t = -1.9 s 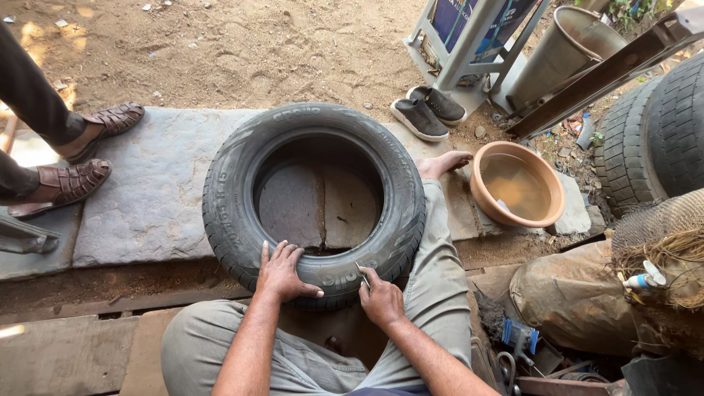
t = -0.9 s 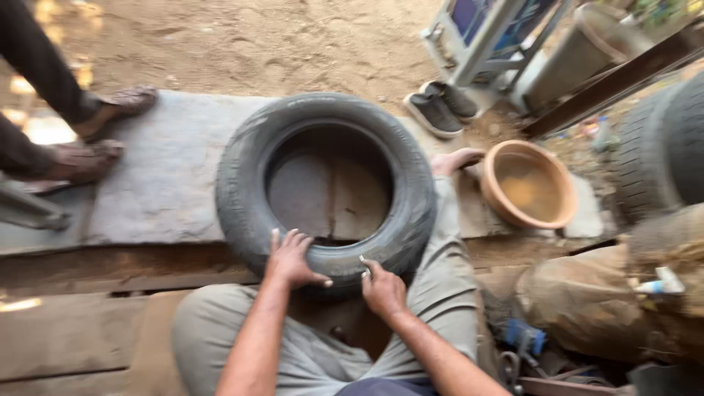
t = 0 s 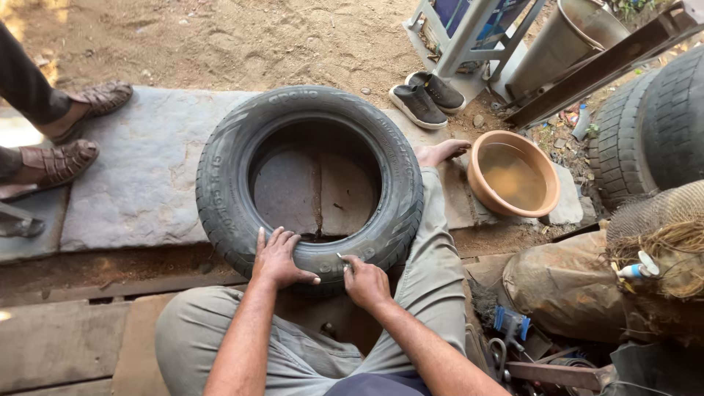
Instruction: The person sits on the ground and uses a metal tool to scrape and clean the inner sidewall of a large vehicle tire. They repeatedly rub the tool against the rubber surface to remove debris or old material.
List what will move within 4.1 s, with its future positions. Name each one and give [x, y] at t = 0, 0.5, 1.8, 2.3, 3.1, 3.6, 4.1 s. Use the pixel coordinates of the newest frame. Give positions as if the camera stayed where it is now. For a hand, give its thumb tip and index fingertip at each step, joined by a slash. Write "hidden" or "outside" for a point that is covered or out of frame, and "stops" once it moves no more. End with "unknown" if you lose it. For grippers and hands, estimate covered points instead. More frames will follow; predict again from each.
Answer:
small metal scraping tool: [344, 262] [351, 260] [356, 255] [340, 262] [351, 255] [358, 257] [352, 248]
left hand: [316, 285]/[296, 233] [324, 283]/[303, 233] [321, 285]/[300, 235] [321, 285]/[299, 234] [285, 215]/[227, 216] [194, 76]/[112, 30] [331, 245]/[309, 232]
right hand: [345, 269]/[344, 258] [353, 270]/[353, 259] [359, 261]/[358, 254] [342, 269]/[341, 260] [355, 262]/[353, 255] [360, 265]/[359, 257] [360, 258]/[357, 249]

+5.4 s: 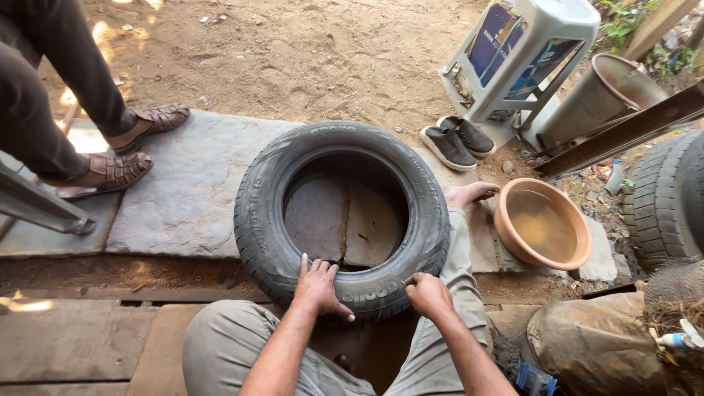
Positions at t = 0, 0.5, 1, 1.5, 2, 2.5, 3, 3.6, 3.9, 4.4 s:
small metal scraping tool: [407, 283] [411, 281] [413, 283] [380, 289] [382, 290] [393, 284] [405, 276] [406, 273] [400, 275] [394, 275]
right hand: [412, 287]/[411, 281] [413, 286]/[414, 281] [413, 289]/[417, 284] [382, 296]/[385, 290] [382, 291]/[384, 284] [394, 288]/[394, 280] [404, 283]/[404, 275] [403, 278]/[402, 270] [400, 282]/[399, 275] [398, 282]/[396, 273]

